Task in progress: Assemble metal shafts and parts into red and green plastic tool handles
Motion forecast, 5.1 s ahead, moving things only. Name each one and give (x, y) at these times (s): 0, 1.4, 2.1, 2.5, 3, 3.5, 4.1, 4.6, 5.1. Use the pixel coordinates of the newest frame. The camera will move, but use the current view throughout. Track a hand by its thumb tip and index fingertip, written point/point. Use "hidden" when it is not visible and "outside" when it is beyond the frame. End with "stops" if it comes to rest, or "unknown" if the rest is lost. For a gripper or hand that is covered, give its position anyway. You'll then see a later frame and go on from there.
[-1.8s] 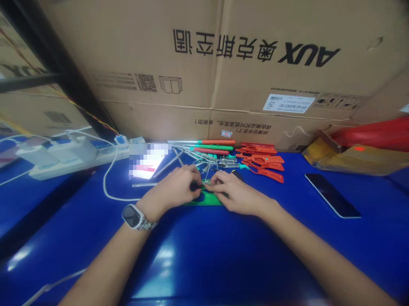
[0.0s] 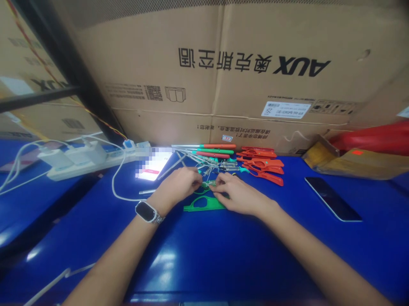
left hand: (197, 183)/(200, 189) (196, 182)/(198, 189) (197, 185)/(199, 192) (195, 185)/(197, 190) (193, 186)/(197, 191) (195, 187)/(196, 193) (194, 176)/(197, 177) (236, 166)/(239, 168) (239, 171)/(245, 161)
right hand: (215, 193)/(211, 196) (208, 181)/(207, 182) (206, 185)/(205, 187) (206, 184)/(207, 188) (211, 196)/(205, 188) (205, 196)/(207, 188) (237, 179)/(230, 175) (248, 171)/(244, 165) (244, 169)/(244, 168)

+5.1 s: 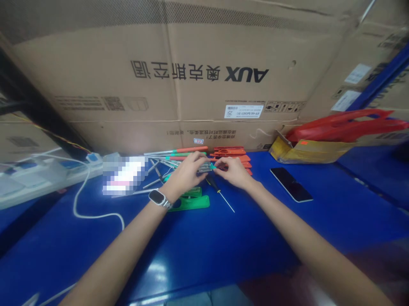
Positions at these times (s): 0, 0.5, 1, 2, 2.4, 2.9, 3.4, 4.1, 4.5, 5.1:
green handle body with metal shaft: (192, 192) (192, 192) (192, 192) (192, 192) (192, 192) (192, 192) (187, 194) (187, 191) (183, 193) (182, 193)
teal plastic trigger piece: (212, 167) (183, 176) (167, 192) (168, 193) (170, 192) (171, 192) (177, 191) stops
left hand: (207, 172)/(212, 162) (180, 181)/(180, 181) (166, 185)/(167, 188) (163, 191)/(167, 190) (163, 192)/(168, 192) (163, 191)/(169, 194) (171, 192)/(175, 193) (173, 194)/(173, 197) stops
right hand: (214, 170)/(214, 169) (184, 171)/(185, 180) (176, 196)/(175, 195) (180, 197)/(177, 197) (181, 196)/(178, 197) (180, 197)/(177, 194) (175, 194)/(176, 191) (179, 190)/(181, 190) stops

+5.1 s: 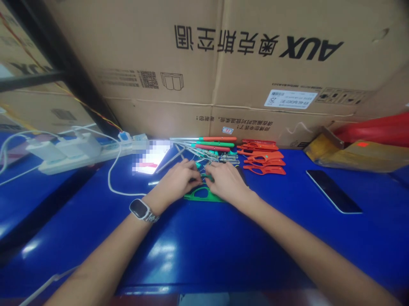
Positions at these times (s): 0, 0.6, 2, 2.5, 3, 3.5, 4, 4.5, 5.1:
left hand: (201, 183)/(200, 185) (197, 176)/(197, 181) (200, 179)/(198, 178) (200, 178)/(198, 178) (200, 175)/(198, 178) (204, 177)/(199, 177) (201, 176)/(199, 176) (201, 176)/(200, 176) (201, 178)/(204, 173)
right hand: (208, 177)/(207, 178) (209, 177)/(208, 178) (212, 176)/(208, 178) (211, 176)/(209, 178) (211, 173)/(209, 176) (211, 174)/(209, 176) (212, 175)/(210, 176) (212, 174)/(209, 176) (217, 173)/(210, 169)

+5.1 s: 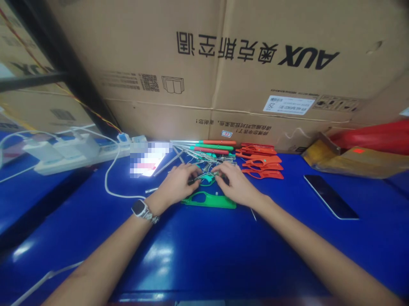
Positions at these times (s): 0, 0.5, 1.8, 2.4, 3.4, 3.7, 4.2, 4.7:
green plastic handle cover half: (210, 201) (210, 201) (210, 201) (214, 182) (208, 180) (207, 181) (208, 183) (210, 185)
left hand: (199, 181)/(202, 176) (200, 180)/(200, 183) (193, 187)/(210, 185) (197, 169)/(201, 170) (189, 181)/(192, 183) (188, 183)/(191, 182) (189, 186)/(191, 182) (192, 186)/(191, 185)
right hand: (215, 177)/(208, 172) (211, 181)/(208, 180) (219, 192)/(209, 179) (223, 187)/(212, 179) (210, 187)/(205, 173) (209, 189)/(203, 173) (208, 192)/(203, 180) (209, 193)/(204, 181)

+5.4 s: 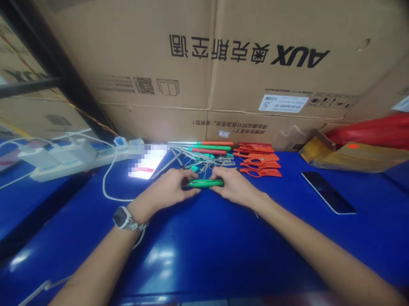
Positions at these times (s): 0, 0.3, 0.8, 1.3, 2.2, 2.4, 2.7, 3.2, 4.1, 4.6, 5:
green plastic handle cover half: (206, 183) (207, 181) (210, 172) (207, 174) (203, 176) (202, 178) (200, 181) (201, 181) (197, 196) (201, 177) (201, 179)
green handle body with metal shaft: (205, 185) (206, 183) (209, 175) (206, 176) (201, 178) (201, 179) (198, 183) (200, 183) (196, 195) (202, 178) (202, 180)
left hand: (198, 189)/(199, 181) (201, 184)/(201, 182) (199, 169)/(188, 143) (189, 154)/(195, 156) (189, 154)/(197, 162) (185, 153)/(195, 163) (179, 152)/(192, 163) (187, 153)/(194, 163) (193, 154)/(196, 167) (214, 180)/(217, 180) (211, 185)/(214, 185)
right hand: (211, 186)/(213, 185) (210, 185)/(208, 181) (209, 177)/(213, 180) (203, 178)/(207, 181) (198, 182)/(200, 180) (197, 183)/(201, 178) (197, 193)/(202, 184) (197, 189)/(206, 181) (196, 192)/(196, 198) (208, 167)/(212, 171) (209, 168)/(214, 173)

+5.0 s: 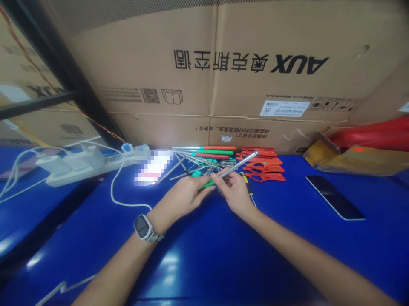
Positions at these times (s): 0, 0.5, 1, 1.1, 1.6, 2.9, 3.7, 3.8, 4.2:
green plastic handle cover half: (204, 185) (206, 188) (184, 175) (187, 179) (187, 178) (178, 191) (178, 190) (177, 191) (181, 191)
green handle body with metal shaft: (205, 186) (207, 188) (184, 176) (188, 180) (188, 179) (190, 183) (192, 182) (191, 183) (194, 184)
teal plastic collar ring: hidden hidden hidden hidden hidden (238, 169) (239, 167) (237, 169) (229, 173)
left hand: (214, 191)/(217, 191) (212, 189)/(212, 194) (193, 174)/(189, 180) (194, 178)/(189, 183) (198, 177)/(191, 183) (204, 185)/(203, 183) (204, 184)/(201, 185) (204, 185)/(200, 186) (208, 185)/(203, 186)
right hand: (212, 174)/(216, 179) (215, 176)/(218, 181) (217, 178)/(216, 181) (209, 174)/(208, 175) (206, 166)/(208, 167) (237, 163)/(243, 169) (238, 158)/(242, 170) unknown

